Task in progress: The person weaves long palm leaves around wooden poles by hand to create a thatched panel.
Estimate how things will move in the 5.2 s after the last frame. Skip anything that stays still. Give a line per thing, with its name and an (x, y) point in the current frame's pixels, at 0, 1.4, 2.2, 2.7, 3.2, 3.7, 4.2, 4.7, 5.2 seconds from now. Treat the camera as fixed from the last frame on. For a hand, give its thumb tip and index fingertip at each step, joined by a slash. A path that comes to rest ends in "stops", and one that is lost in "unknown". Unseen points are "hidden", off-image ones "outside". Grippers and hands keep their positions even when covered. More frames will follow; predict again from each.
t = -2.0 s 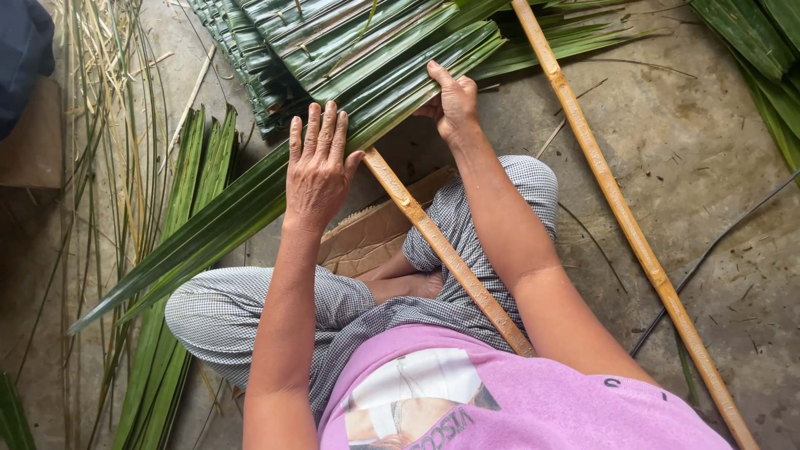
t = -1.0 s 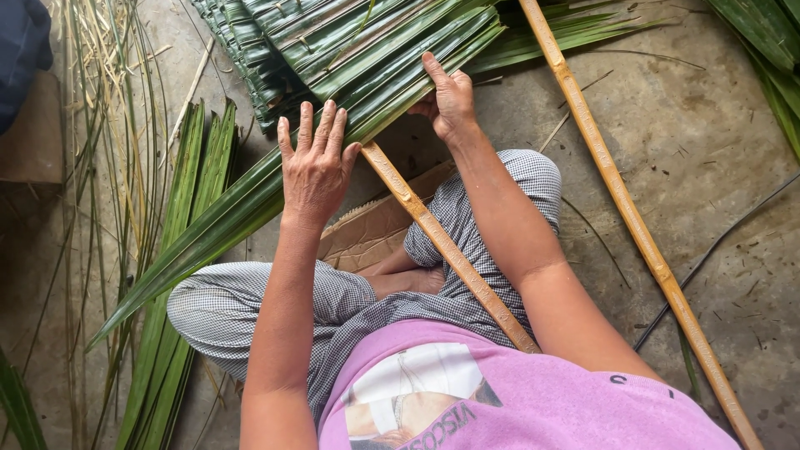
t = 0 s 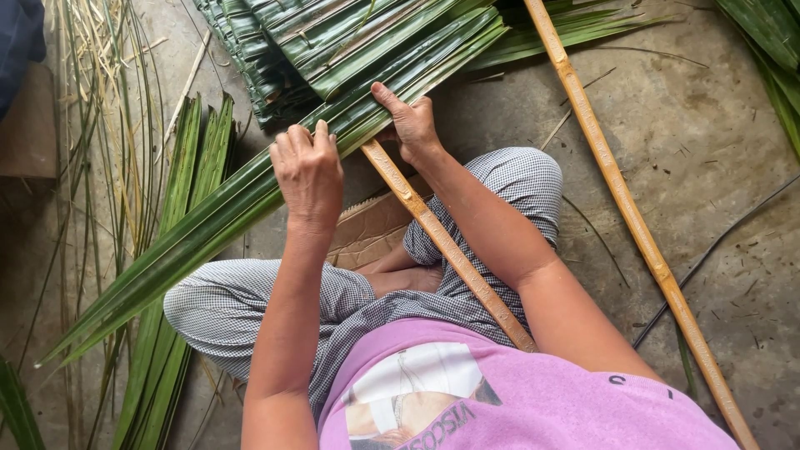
green palm leaf pair: (348, 122) (388, 99) (395, 97) (397, 100) (399, 106) (397, 107) (391, 101) (388, 90) (385, 91)
left hand: (329, 137)/(322, 126) (350, 103)/(346, 111) (356, 108)/(345, 119) (355, 106)/(350, 118) (338, 103)/(342, 106) (321, 102)/(336, 105) (308, 129)/(339, 125) (332, 134)/(357, 137) (331, 131)/(354, 134)
right hand: (370, 82)/(378, 99) (389, 93)/(385, 153) (434, 50)/(431, 63) (429, 63)/(426, 71) (439, 84)/(449, 100) (437, 88)/(445, 107) (432, 76)/(439, 98) (425, 58)/(440, 102) (423, 56)/(438, 101)

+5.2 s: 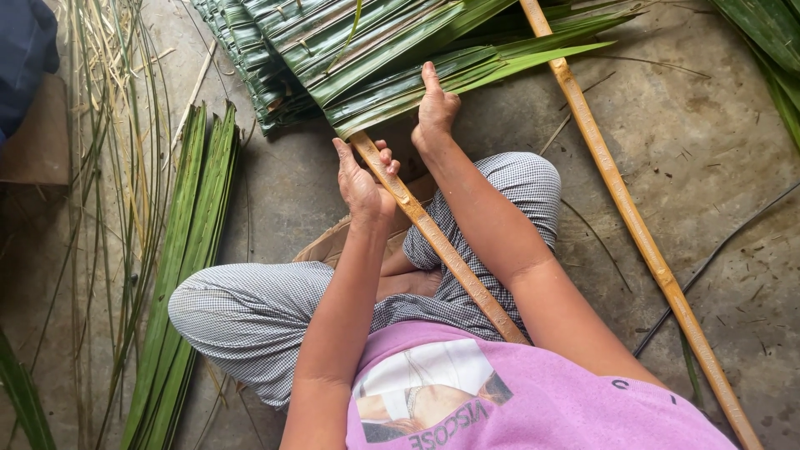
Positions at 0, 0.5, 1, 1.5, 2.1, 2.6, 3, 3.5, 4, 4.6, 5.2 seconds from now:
green palm leaf pair: (390, 98) (387, 86) (389, 82) (390, 78) (396, 69) stops
thin green stitching strip: (358, 15) (358, 15) (358, 15) (358, 15) (358, 15) outside (385, 25) (400, 43) (439, 94) (415, 77) (392, 72)
left hand: (336, 138)/(359, 140) (324, 90)/(321, 127) (330, 89)/(318, 126) (330, 89)/(320, 125) outside (320, 7)/(321, 5) (322, 52)/(325, 55) (337, 54)/(336, 60) (338, 65)/(334, 72) (345, 69)/(336, 78) (345, 102)/(352, 100)
right hand: (427, 62)/(443, 106) (419, 47)/(438, 91) (414, 43)/(441, 87) (365, 76)/(367, 83) (371, 71)/(374, 76) (370, 66)/(379, 78) (368, 71)/(370, 72) (368, 71)/(371, 72) (367, 76)/(369, 72) (369, 74)/(371, 70) (372, 71)/(373, 73)

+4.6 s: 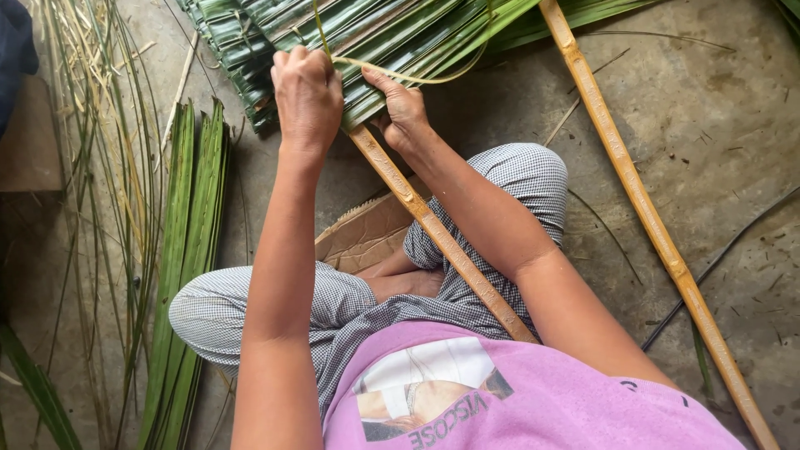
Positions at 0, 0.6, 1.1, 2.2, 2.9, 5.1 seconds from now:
green palm leaf pair: (392, 66) (394, 69) (398, 69) (403, 67) (403, 66) (409, 64)
thin green stitching strip: (412, 80) (388, 72) (385, 79) (382, 67) (388, 74) (350, 63)
left hand: (338, 70)/(328, 81) (339, 105)/(347, 103) (310, 144)/(324, 125) (355, 119)/(358, 118) (362, 117)/(363, 117) outside
right hand: (363, 73)/(366, 68) (366, 71)/(368, 71) (369, 72)/(371, 67) (372, 73)/(371, 65) (372, 73)/(374, 72) (374, 67)/(376, 82)

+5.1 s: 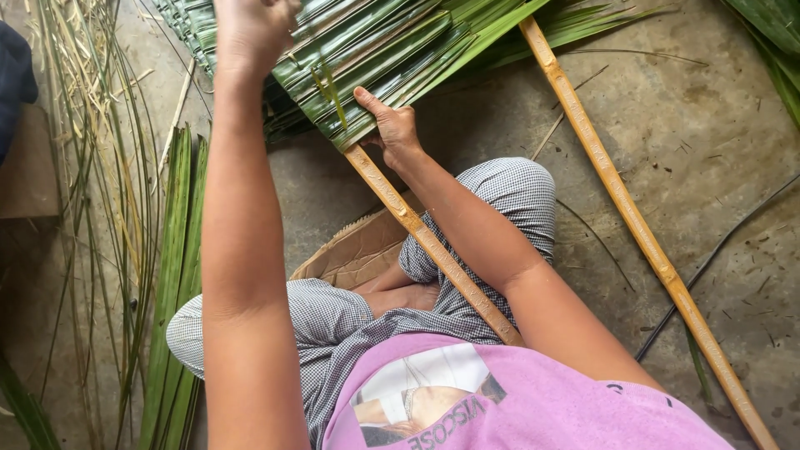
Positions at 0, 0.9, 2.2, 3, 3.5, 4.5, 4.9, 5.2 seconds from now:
green palm leaf pair: (388, 86) (388, 90) (391, 94) (390, 100) (393, 101) (395, 99) (395, 99) (404, 100)
bamboo pole with thatched leaf panel: (378, 180) (379, 183) (381, 188) (388, 196) (385, 195) (388, 195) (388, 195) (390, 188)
thin green stitching strip: (330, 87) (338, 72) (409, 185) (389, 114) (413, 132) (303, 22) stops
left hand: (310, 9)/(302, 10) (327, 44)/(319, 51) (423, 198)/(434, 188) (397, 150)/(407, 133) (413, 173)/(428, 167) (260, 207)/(242, 175) (211, 197)/(215, 188) (227, 186)/(231, 181)
right hand: (353, 91)/(357, 104) (357, 92)/(358, 101) (360, 99)/(375, 123) (364, 112)/(349, 108) (360, 101)/(333, 139) (399, 122)/(379, 157) (422, 194)/(406, 213) (417, 214)/(406, 224)

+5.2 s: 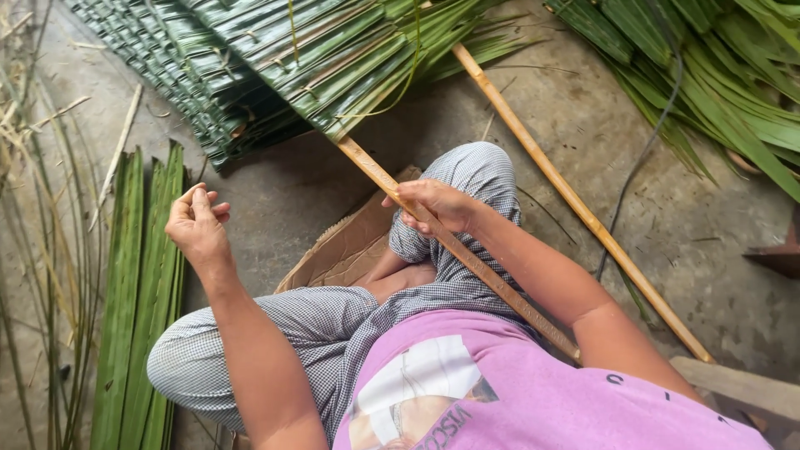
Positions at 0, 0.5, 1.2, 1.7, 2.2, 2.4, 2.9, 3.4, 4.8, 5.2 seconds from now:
green palm leaf pair: (375, 87) (361, 51) (303, 30) (299, 37) (297, 49) stops
bamboo pole with thatched leaf panel: (370, 166) (358, 146) (291, 106) (290, 107) (293, 124) stops
long dark green palm leaf: (122, 306) (122, 306) (122, 306) (122, 306) (122, 306) (122, 306) (122, 306) (81, 425) (78, 427) (58, 408)
left hand: (198, 190)/(200, 186) (221, 180)/(223, 177) (237, 181)/(236, 176) (241, 184)/(238, 179) (140, 224)/(137, 218) (124, 271)/(116, 272) (139, 275)/(124, 273) (135, 273)/(133, 265) (104, 263)/(110, 263) (87, 245)/(87, 235)
right hand: (396, 187)/(386, 201) (378, 168)/(380, 184) (311, 128)/(315, 143) (312, 126)/(309, 142) (384, 113)/(370, 124) (366, 118)/(355, 127) (359, 129)/(353, 136) stops

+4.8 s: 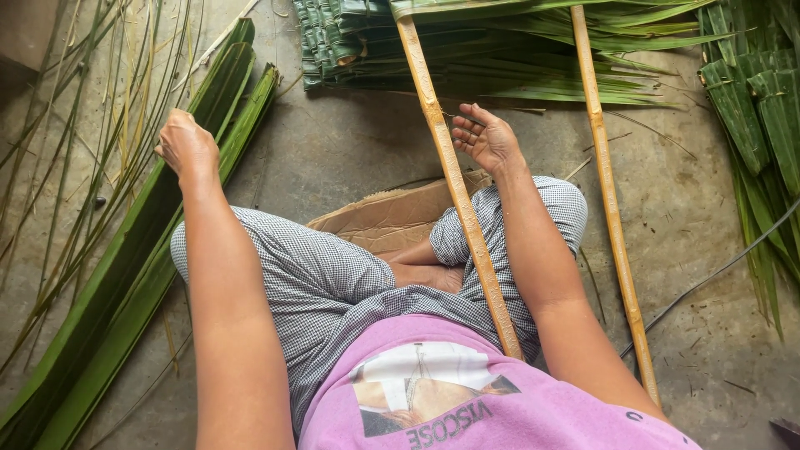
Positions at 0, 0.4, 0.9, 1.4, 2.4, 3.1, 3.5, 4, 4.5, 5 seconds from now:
long dark green palm leaf: (125, 250) (141, 222) (164, 207) (268, 155) (332, 124) (359, 116) (354, 114) (329, 145) stops
left hand: (187, 120)/(191, 122) (187, 95)/(191, 86) (200, 87)/(209, 69) (310, 58)/(318, 44) (458, 70)/(469, 59) (387, 133)/(365, 82) (379, 136)/(360, 88) (401, 143)/(380, 102) (285, 84)/(276, 72) (245, 128)/(200, 106)
right hand: (472, 103)/(462, 106) (473, 101)/(462, 105) (472, 100)/(462, 104) (472, 100)/(460, 103) (469, 101)/(461, 103) (490, 97)/(491, 57) (478, 108)/(478, 63) (496, 105)/(494, 86) (493, 110)/(479, 66) (492, 110)/(483, 66)

